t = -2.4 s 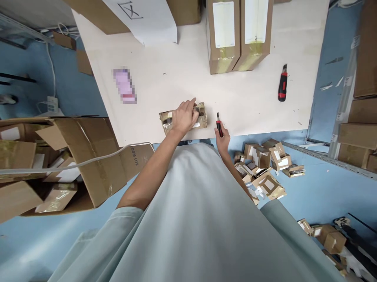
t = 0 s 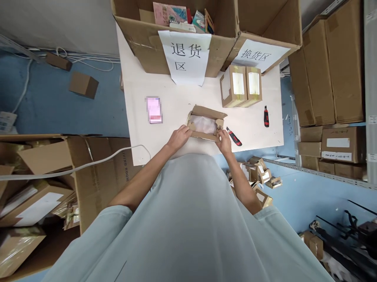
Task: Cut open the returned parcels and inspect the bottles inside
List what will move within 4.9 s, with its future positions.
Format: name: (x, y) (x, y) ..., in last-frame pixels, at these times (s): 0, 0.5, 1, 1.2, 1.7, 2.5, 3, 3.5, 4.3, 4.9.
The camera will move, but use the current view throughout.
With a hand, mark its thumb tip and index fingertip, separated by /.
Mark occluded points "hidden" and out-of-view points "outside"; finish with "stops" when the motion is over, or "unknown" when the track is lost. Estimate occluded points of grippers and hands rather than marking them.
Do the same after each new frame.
small cardboard parcel with worn tape: (205, 124) (203, 124) (201, 124) (200, 125) (198, 126) (195, 125) (201, 128) (192, 123) stops
translucent white wrapping pouch: (204, 125) (201, 124) (201, 124) (201, 125) (201, 125) (200, 123) (207, 120) (212, 126) (237, 131) (241, 134)
flat pink illustrated product pack: hidden hidden hidden hidden hidden hidden (209, 113) (215, 116) (241, 123) (245, 127)
left hand: (187, 132)/(189, 137) (189, 134)/(193, 131) (193, 136)/(196, 132) (187, 133)/(189, 127) (191, 134)/(192, 125) (203, 131)/(202, 130) (202, 118)/(202, 113) (209, 118)/(207, 114) (240, 121)/(234, 119) unknown
right hand: (214, 136)/(215, 138) (208, 137)/(208, 134) (211, 132)/(210, 130) (218, 133)/(218, 131) (212, 139)/(213, 129) (212, 137)/(213, 128) (213, 133)/(218, 123) (214, 127)/(218, 111) (258, 121)/(243, 114) (255, 130)/(251, 125)

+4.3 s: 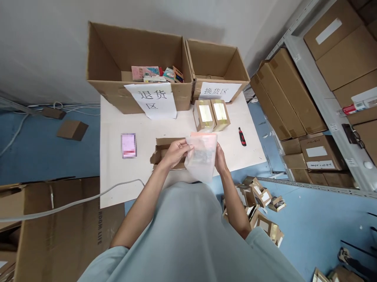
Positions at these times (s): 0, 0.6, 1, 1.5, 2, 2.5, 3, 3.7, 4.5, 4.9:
small cardboard parcel with worn tape: (166, 152) (166, 152) (166, 152) (174, 156) (158, 147) stops
translucent white wrapping pouch: (201, 157) (217, 157) (207, 154) (206, 156) (206, 156) (202, 153) (203, 157) (213, 141) (159, 148) (160, 142)
flat pink illustrated product pack: (203, 149) (219, 150) (209, 152) (205, 154) (205, 154) (205, 151) (206, 153) stops
right hand: (219, 145)/(209, 140) (228, 152)/(227, 147) (213, 155)/(212, 153) (188, 157)/(192, 152) (175, 146)/(175, 145) (203, 157)/(210, 151) (211, 163)/(210, 159) (221, 145)/(221, 147) (159, 149)/(162, 125) (158, 150)/(154, 148)

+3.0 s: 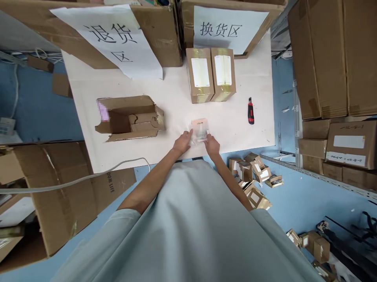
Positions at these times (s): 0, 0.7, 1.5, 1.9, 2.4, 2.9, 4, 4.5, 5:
translucent white wrapping pouch: (197, 133) (205, 117) (126, 123) (139, 111) (133, 117) (133, 123) stops
flat pink illustrated product pack: (200, 130) (200, 132) (200, 132) (200, 132) (200, 132) (199, 131) (184, 111) (160, 105) (156, 115)
left hand: (189, 146)/(192, 131) (192, 126)/(195, 124) (103, 112)/(95, 103) (119, 124)/(123, 124) (133, 122)/(136, 112) (200, 143)/(195, 140) (168, 115)/(170, 113) (150, 115)/(154, 111) (141, 117)/(145, 105)
right hand: (205, 141)/(205, 137) (212, 127)/(213, 128) (115, 129)/(115, 92) (131, 124)/(129, 121) (160, 120)/(160, 116) (203, 138)/(204, 133) (186, 113)/(186, 110) (166, 112)/(174, 102) (153, 113)/(161, 116)

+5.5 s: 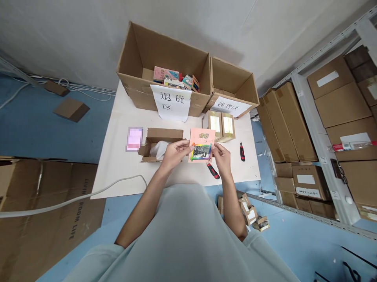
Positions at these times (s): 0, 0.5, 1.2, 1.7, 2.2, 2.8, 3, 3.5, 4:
flat pink illustrated product pack: (201, 146) (199, 148) (206, 143) (216, 147) (212, 146) (209, 147) (202, 158) (198, 75) (198, 75)
left hand: (197, 148)/(194, 144) (200, 155)/(199, 151) (200, 148)/(195, 146) (205, 144)/(200, 145) (204, 148)/(200, 144) (204, 140)/(193, 148) (198, 155)/(191, 159) (178, 97)/(172, 82) (127, 139)/(131, 144)
right hand: (211, 145)/(208, 143) (196, 157)/(196, 150) (212, 148)/(210, 145) (220, 148)/(218, 147) (222, 147)/(217, 144) (219, 141)/(219, 154) (207, 156)/(205, 161) (211, 113)/(208, 101) (185, 150)/(185, 151)

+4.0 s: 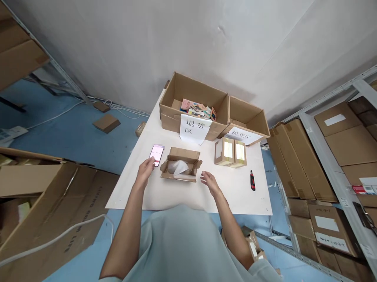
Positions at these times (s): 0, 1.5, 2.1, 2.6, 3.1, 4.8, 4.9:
small cardboard parcel with worn tape: (181, 165) outside hidden hidden hidden hidden hidden
translucent white wrapping pouch: (178, 167) outside hidden hidden hidden hidden hidden
taped cardboard parcel with white labels: (224, 152) (224, 152) (224, 152) (224, 152) (224, 152) (199, 184) (200, 184)
left hand: (156, 155)/(156, 159) outside/(268, 281) (258, 231)/(250, 224) (227, 184)/(222, 182) (218, 168)/(213, 167) (194, 191)/(187, 187) (193, 192)/(186, 189)
right hand: (201, 170)/(201, 171) outside (270, 256)/(262, 249) (242, 193)/(238, 192) (228, 158)/(225, 163) unknown

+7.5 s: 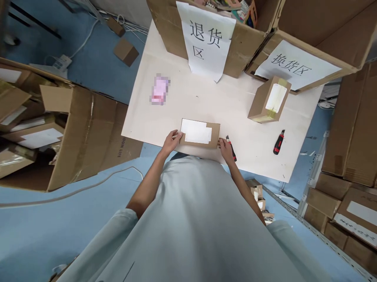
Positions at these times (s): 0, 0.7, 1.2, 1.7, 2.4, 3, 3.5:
taped cardboard parcel with white labels: (200, 133) (191, 126) (188, 132) (203, 125) (210, 124) (189, 118) (196, 118)
left hand: (182, 132)/(179, 131) (163, 116)/(171, 120) (169, 129)/(169, 125) (189, 130)/(191, 121) (200, 124)/(196, 124) (167, 121)/(167, 116) (179, 122)/(175, 120)
right hand: (220, 139)/(216, 138) (209, 134)/(210, 134) (203, 138)/(207, 139) (222, 135)/(222, 134) (227, 137)/(226, 134) (183, 131)/(185, 120) (210, 121)/(212, 119)

